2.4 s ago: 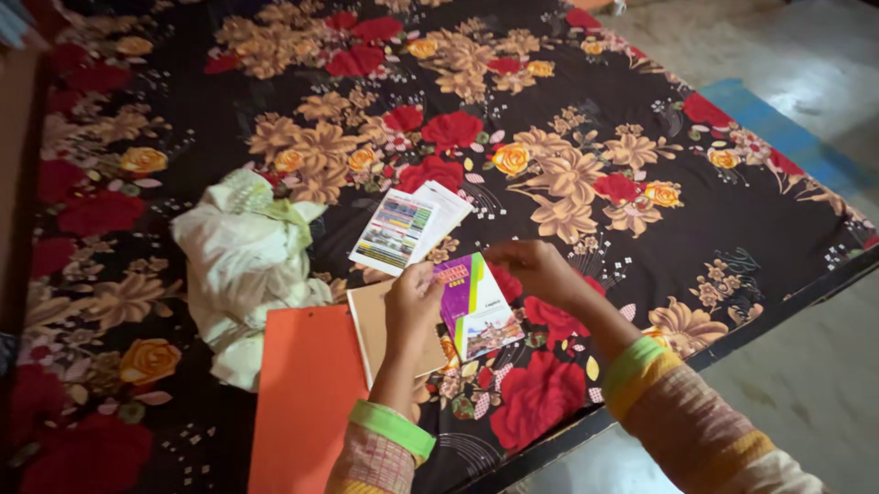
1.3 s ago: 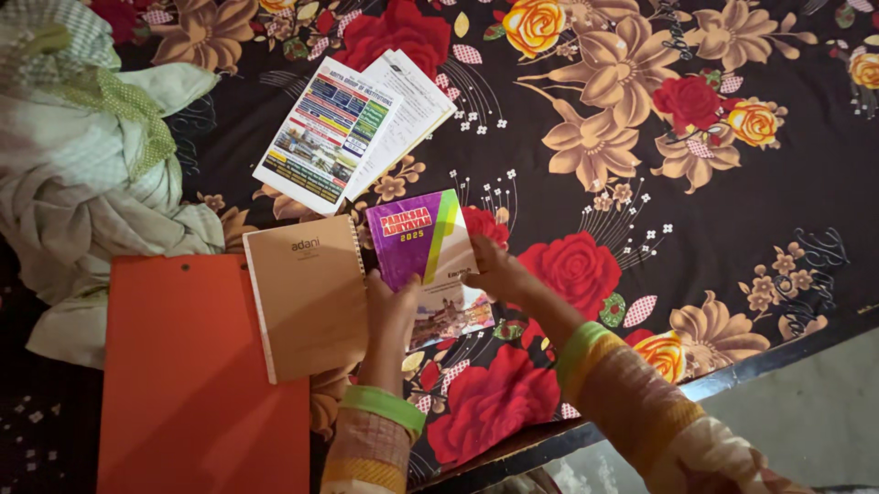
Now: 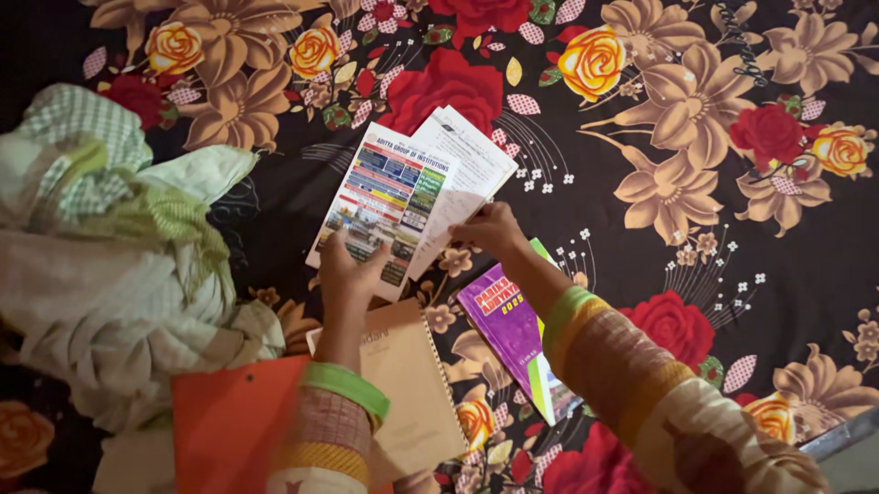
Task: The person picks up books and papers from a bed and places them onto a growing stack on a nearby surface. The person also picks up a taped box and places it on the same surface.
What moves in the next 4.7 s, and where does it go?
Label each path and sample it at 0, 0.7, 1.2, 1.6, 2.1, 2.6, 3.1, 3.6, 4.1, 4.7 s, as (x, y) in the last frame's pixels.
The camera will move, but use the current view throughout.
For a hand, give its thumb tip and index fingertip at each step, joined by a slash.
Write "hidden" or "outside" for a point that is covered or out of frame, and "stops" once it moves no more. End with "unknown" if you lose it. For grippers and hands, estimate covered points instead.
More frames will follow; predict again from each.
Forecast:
bundle of printed papers and leaflets: (408, 202) (426, 200) (425, 199) (404, 130) (390, 171) (356, 190) (400, 226) outside hidden hidden
left hand: (386, 246)/(345, 227) (402, 202)/(352, 170) (408, 201)/(385, 191) (371, 161)/(350, 144) (361, 194)/(346, 180) (238, 183)/(316, 156) (264, 252)/(234, 117) unknown
right hand: (454, 230)/(457, 228) (444, 229)/(456, 216) (446, 224)/(473, 204) (435, 151)/(444, 111) (434, 179)/(439, 173) (424, 183)/(401, 139) (594, 28)/(485, 38) (523, 327)/(429, 171) unknown

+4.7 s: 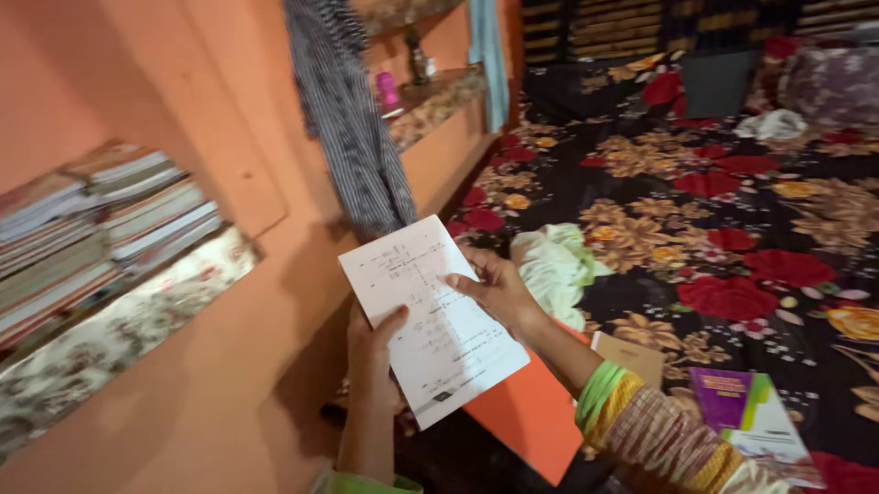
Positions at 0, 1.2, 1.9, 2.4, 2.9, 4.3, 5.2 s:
bundle of printed papers and leaflets: (433, 318) (176, 277) (61, 222) (75, 169) (103, 157) (83, 142) (63, 152)
left hand: (406, 308)/(390, 282) (158, 278)/(128, 271) (55, 223)/(30, 211) (65, 174)/(49, 159) (144, 185)/(89, 156) (116, 169)/(91, 153) (128, 196)/(115, 177)
right hand: (447, 279)/(440, 253) (223, 263)/(213, 239) (133, 216)/(131, 195) (140, 166)/(137, 152) (157, 150)/(158, 148) (138, 161)/(135, 151) (185, 202)/(176, 186)

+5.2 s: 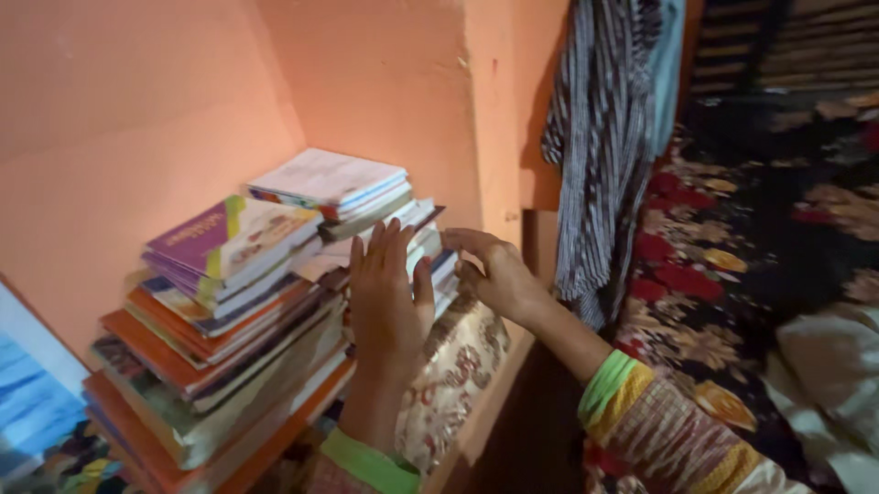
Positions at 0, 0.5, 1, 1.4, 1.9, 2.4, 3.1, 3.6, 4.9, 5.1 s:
left hand: (420, 259)/(408, 228) (527, 331)/(525, 304) (785, 398)/(785, 372) outside outside outside outside outside outside outside
right hand: (463, 266)/(449, 238) (580, 332)/(565, 303) (856, 416)/(826, 373) outside outside outside outside outside outside outside

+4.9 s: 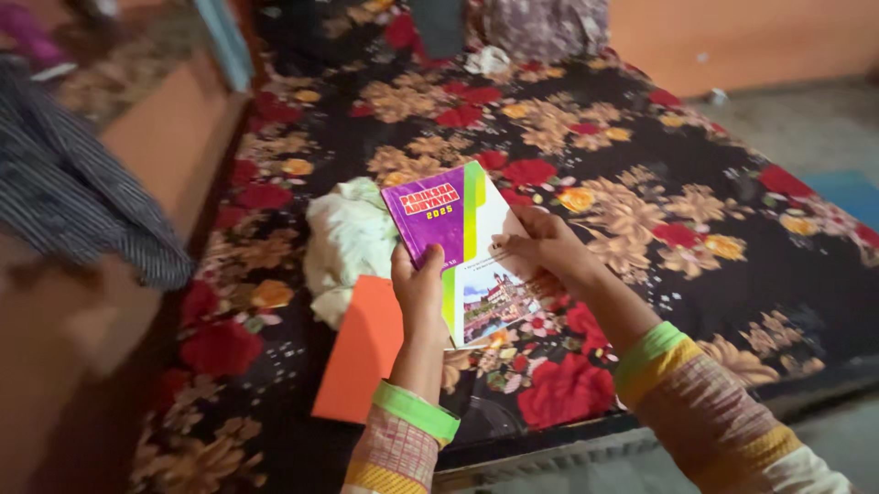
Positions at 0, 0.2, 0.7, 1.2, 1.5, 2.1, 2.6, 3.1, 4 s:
purple and white English book: (461, 254) (382, 263) outside outside hidden hidden hidden hidden hidden
left hand: (438, 244)/(429, 235) (352, 251)/(341, 235) outside outside unknown
right hand: (497, 237)/(490, 220) (423, 248)/(417, 232) outside outside outside outside outside outside outside

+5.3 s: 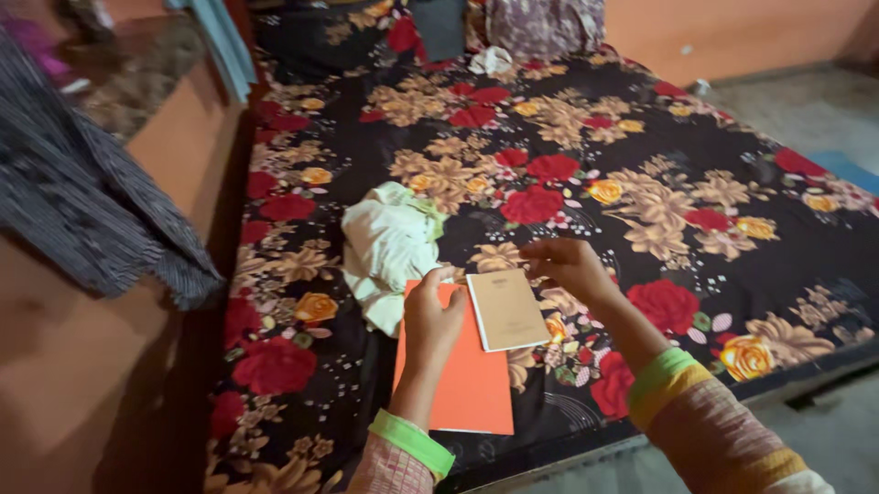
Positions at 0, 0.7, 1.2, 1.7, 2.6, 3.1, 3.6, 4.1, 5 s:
brown spiral notebook: (508, 309) (508, 309) (505, 323) (512, 326) (501, 261) (426, 247) (172, 315) outside outside
left hand: (461, 287)/(450, 270) (485, 317)/(477, 313) (490, 348)/(468, 346) (497, 342)/(482, 339) (479, 280)/(473, 277) (411, 265)/(392, 258) (147, 352)/(92, 328) outside outside
right hand: (537, 266)/(526, 253) (541, 310)/(540, 296) (538, 343)/(544, 338) (534, 341)/(546, 330) (523, 262)/(518, 250) (461, 246)/(453, 219) (237, 317)/(229, 260) outside outside

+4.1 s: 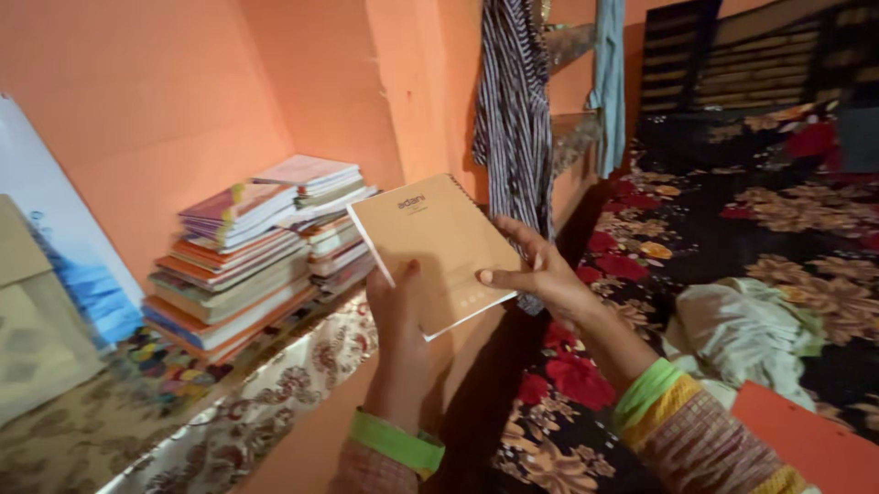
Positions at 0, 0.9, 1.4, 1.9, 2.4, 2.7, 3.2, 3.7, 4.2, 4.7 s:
brown spiral notebook: (435, 255) (329, 181) (308, 176) (294, 170) (294, 168) (300, 166) (300, 166) (300, 166) (300, 166) hidden
left hand: (416, 261)/(398, 243) (310, 180)/(302, 174) (313, 189)/(301, 188) (297, 188)/(298, 192) (291, 182)/(277, 176) (315, 180)/(302, 171) (372, 222)/(372, 217) (436, 269)/(443, 263) (591, 272)/(597, 273) (805, 337)/(806, 340)
right hand: (486, 278)/(494, 221) (373, 199)/(358, 166) (340, 185)/(341, 166) (330, 174)/(331, 162) (348, 192)/(342, 175) (376, 199)/(369, 190) (408, 229)/(405, 216) (476, 273)/(472, 259) (640, 280)/(632, 265) outside/(878, 342)

